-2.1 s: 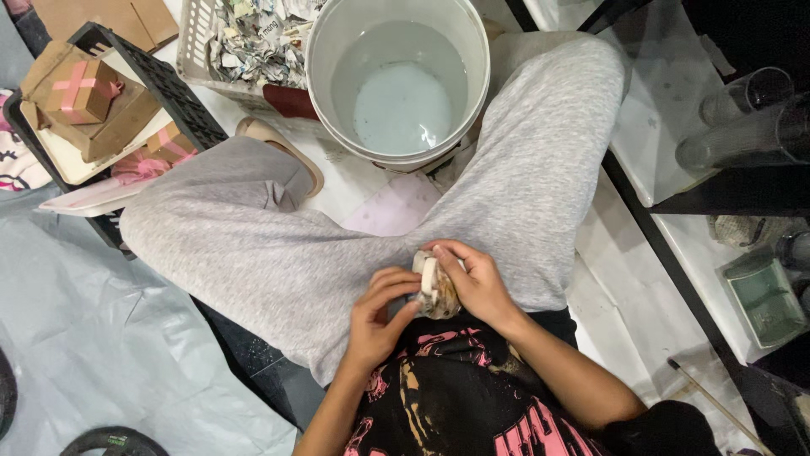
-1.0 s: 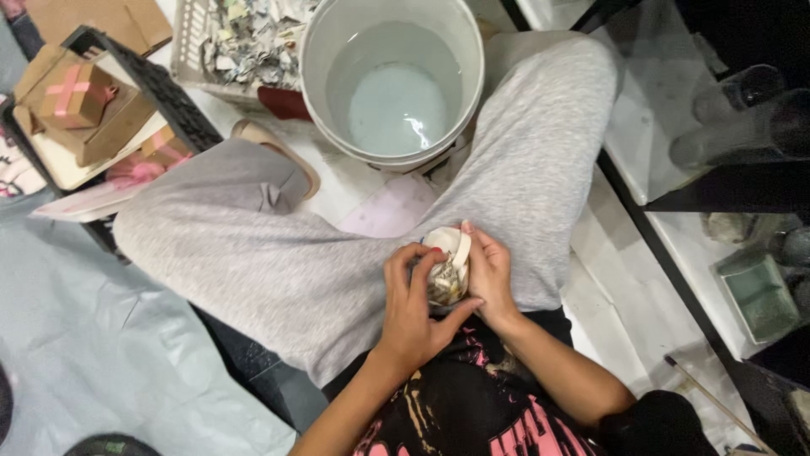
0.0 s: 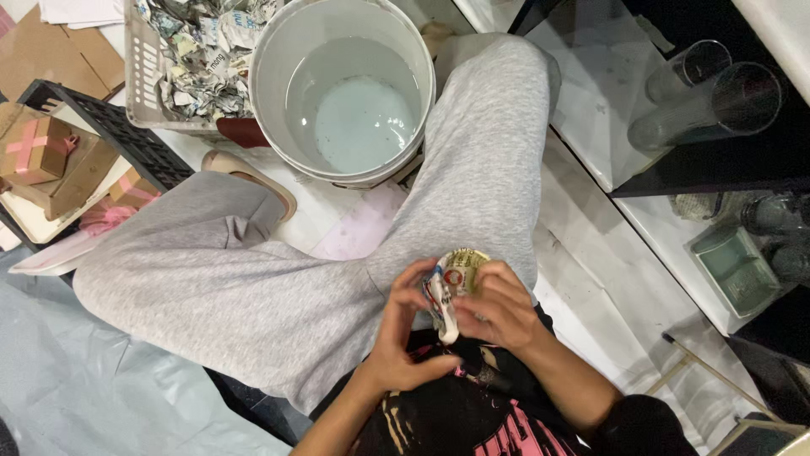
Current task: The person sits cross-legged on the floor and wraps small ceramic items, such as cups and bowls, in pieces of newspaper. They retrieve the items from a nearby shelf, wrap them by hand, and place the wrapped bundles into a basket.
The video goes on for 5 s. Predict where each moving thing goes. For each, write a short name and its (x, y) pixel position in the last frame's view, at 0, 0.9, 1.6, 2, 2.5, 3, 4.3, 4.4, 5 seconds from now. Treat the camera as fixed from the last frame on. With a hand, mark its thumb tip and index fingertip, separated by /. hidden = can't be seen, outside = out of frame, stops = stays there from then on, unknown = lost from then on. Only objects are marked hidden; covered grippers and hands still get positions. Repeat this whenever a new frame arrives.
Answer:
small white cup wrapped in newspaper: (453, 289) (427, 281) (589, 134) (571, 84) (586, 54) (602, 46) hidden hidden hidden
bunch of crumpled newspaper: (205, 61) (205, 61) (205, 61) (205, 61) (205, 61) (205, 61) (235, 115) (248, 119) (251, 107)
left hand: (455, 359)/(429, 304) (427, 320)/(417, 249) (514, 297)/(506, 246) (530, 308)/(536, 280) (533, 316)/(542, 294) (539, 321)/(548, 300) (199, 170)/(190, 149) (197, 168)/(191, 151) (206, 155)/(199, 148)
right hand: (454, 312)/(462, 297) (433, 329)/(441, 297) (568, 155)/(577, 143) (549, 113)/(560, 93) (575, 79)/(591, 39) (546, 85)/(576, 48) (290, 136)/(283, 132) (302, 150)/(290, 135) (279, 140)/(286, 114)

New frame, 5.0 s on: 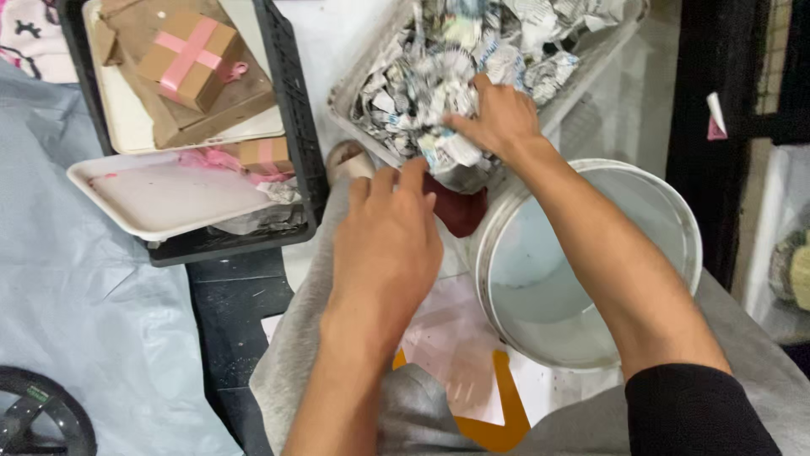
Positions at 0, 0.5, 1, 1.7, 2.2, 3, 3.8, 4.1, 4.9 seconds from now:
colorful printed paper sheet: hidden hidden hidden hidden hidden hidden hidden (456, 169) (530, 276)
bunch of crumpled newspaper: (468, 76) (454, 88) (457, 88) (458, 73) (457, 84) (467, 82) (459, 85) (467, 75) (467, 75)
left hand: (429, 206)/(417, 172) (433, 201)/(421, 167) (424, 218)/(422, 170) (425, 241)/(417, 178) (409, 219)/(404, 164) (406, 205)/(401, 158) (416, 201)/(404, 164) (420, 198)/(411, 163) (551, 303)/(526, 215)
right hand: (449, 123)/(478, 87) (464, 68)/outside (456, 182)/(444, 169) (481, 109)/(493, 107) (448, 178)/(451, 157) (451, 170)/(448, 162) (440, 165)/(440, 156) (449, 157)/(455, 152) (551, 262)/(571, 258)

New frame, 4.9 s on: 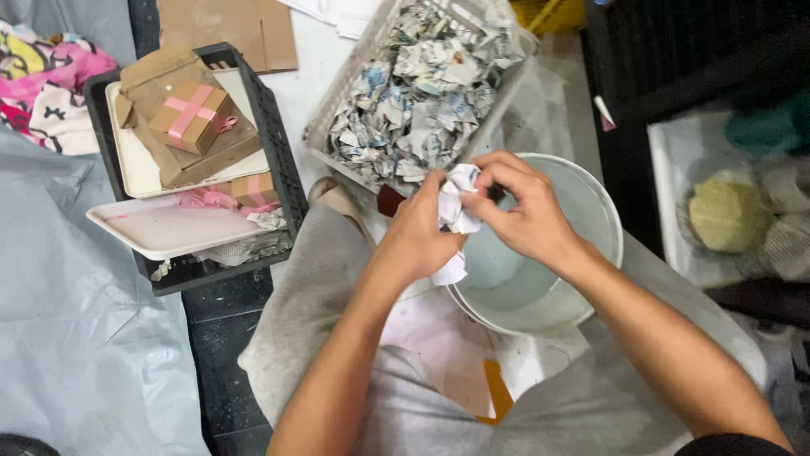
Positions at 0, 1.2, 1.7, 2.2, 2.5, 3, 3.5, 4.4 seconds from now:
colorful printed paper sheet: (457, 215) outside outside outside outside outside outside outside
left hand: (474, 231)/(449, 174) (486, 433)/(497, 431) (474, 444)/(489, 437) outside outside outside outside/(537, 436) (531, 447)/(527, 419)
right hand: (469, 201)/(483, 196) outside outside outside outside outside outside outside

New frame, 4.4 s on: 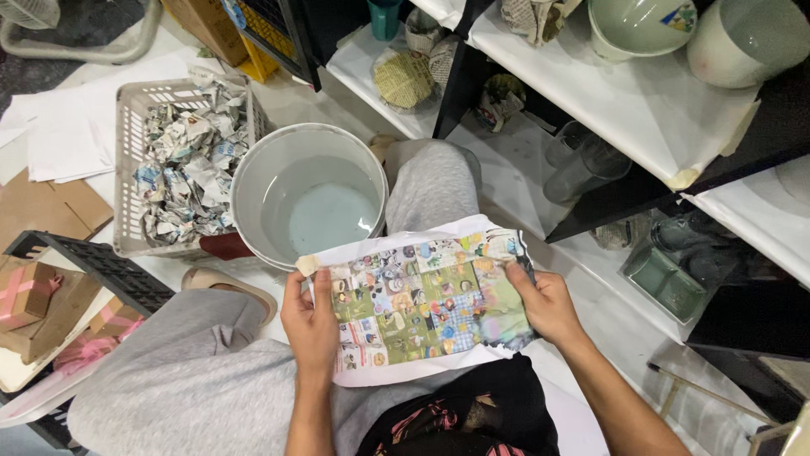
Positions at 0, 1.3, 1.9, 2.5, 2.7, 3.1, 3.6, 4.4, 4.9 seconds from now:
colorful printed paper sheet: (420, 301) (420, 301) (418, 296) (416, 292) (416, 291) (438, 295) (451, 298) (496, 325) (494, 329)
left hand: (323, 273)/(324, 264) (356, 281)/(354, 275) (391, 319)/(381, 285) (391, 323)/(363, 267) (393, 322)/(367, 266) (402, 320)/(382, 266) (414, 311)/(399, 260) (449, 324)/(446, 275) (448, 330)/(445, 280)
right hand: (513, 269)/(500, 292) (467, 281)/(482, 237) (467, 272)/(493, 228) (415, 322)/(414, 273) (450, 305)/(448, 269) (508, 272)/(507, 276) (551, 248)/(554, 236) (784, 153)/outside (759, 160)/outside

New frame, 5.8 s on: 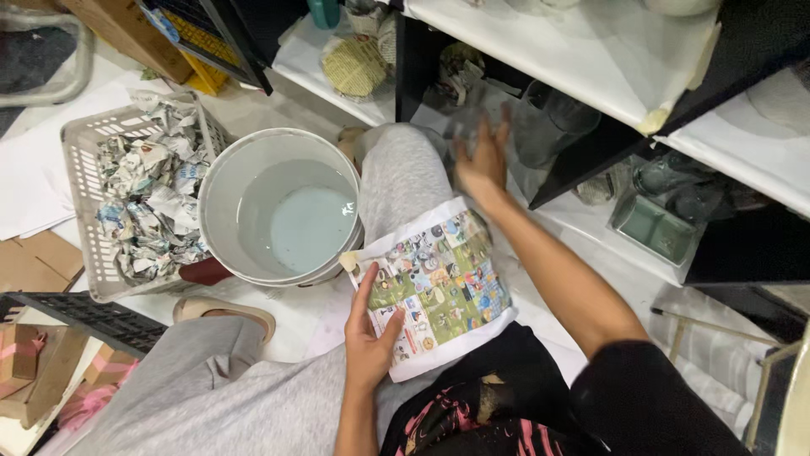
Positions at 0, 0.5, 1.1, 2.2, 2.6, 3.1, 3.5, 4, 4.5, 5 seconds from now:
colorful printed paper sheet: (430, 288) (428, 292) (410, 288) (434, 272) (459, 288) (446, 298) (438, 303) (443, 290) (442, 292) (444, 316)
short clear drinking glass: (537, 101) (525, 103) (475, 115) (371, 319) (377, 320) (376, 318) (369, 301) hidden hidden hidden
left hand: (402, 311)/(374, 266) (393, 316)/(369, 270) (375, 312)/(343, 265) (369, 300)/(375, 274) (375, 297)/(400, 285) (409, 332)/(399, 286) (425, 337)/(397, 278) (425, 328)/(390, 274) (426, 335)/(387, 275) (418, 333)/(394, 284)
right hand: (456, 136)/(481, 109) (482, 112)/(517, 97) (475, 156)/(484, 138) (410, 337)/(440, 313) (405, 336)/(433, 310) (409, 335)/(421, 312) (402, 324)/(383, 264) (390, 327)/(387, 311) (383, 330)/(386, 317) (387, 296)/(382, 275)

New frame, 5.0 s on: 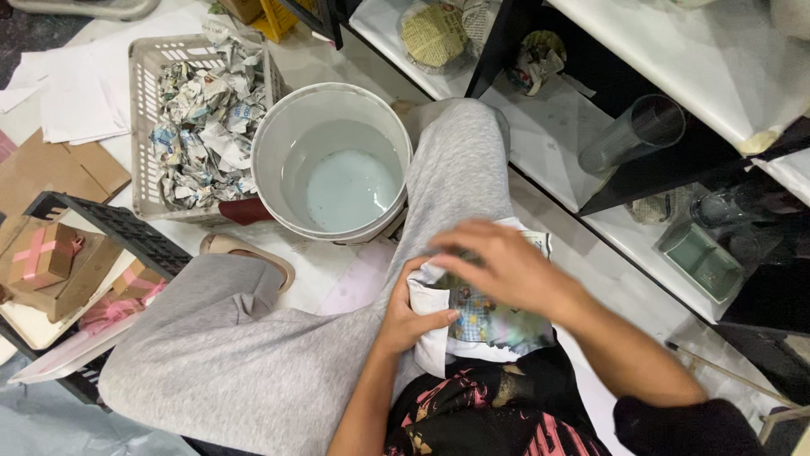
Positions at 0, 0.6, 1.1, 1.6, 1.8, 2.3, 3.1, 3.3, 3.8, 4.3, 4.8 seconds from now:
colorful printed paper sheet: (481, 304) (484, 297) (478, 301) (464, 292) (463, 298) (447, 289) (398, 252) (401, 254) (390, 238) (403, 238) (368, 223)
short clear drinking glass: hidden hidden hidden (428, 295) (427, 298) (429, 289) (411, 278) (408, 276) (398, 270) (393, 258) (380, 255)
left hand: (452, 316)/(435, 263) (465, 317)/(444, 261) (459, 312)/(435, 260) (416, 299)/(399, 272) (418, 303)/(412, 260) (412, 292)/(416, 242) (403, 259)/(391, 233) (398, 259)/(391, 236) (359, 255)/(380, 234) (381, 272)/(381, 237) (364, 271)/(368, 238)
right hand: (439, 272)/(433, 250) (419, 291)/(413, 280) (414, 287)/(420, 277) (509, 251)/(472, 204) (507, 245)/(466, 229) (464, 308)/(446, 250) (439, 310)/(422, 280) (435, 317)/(422, 280) (437, 299)/(451, 274) (432, 284)/(426, 279) (403, 324)/(416, 271)

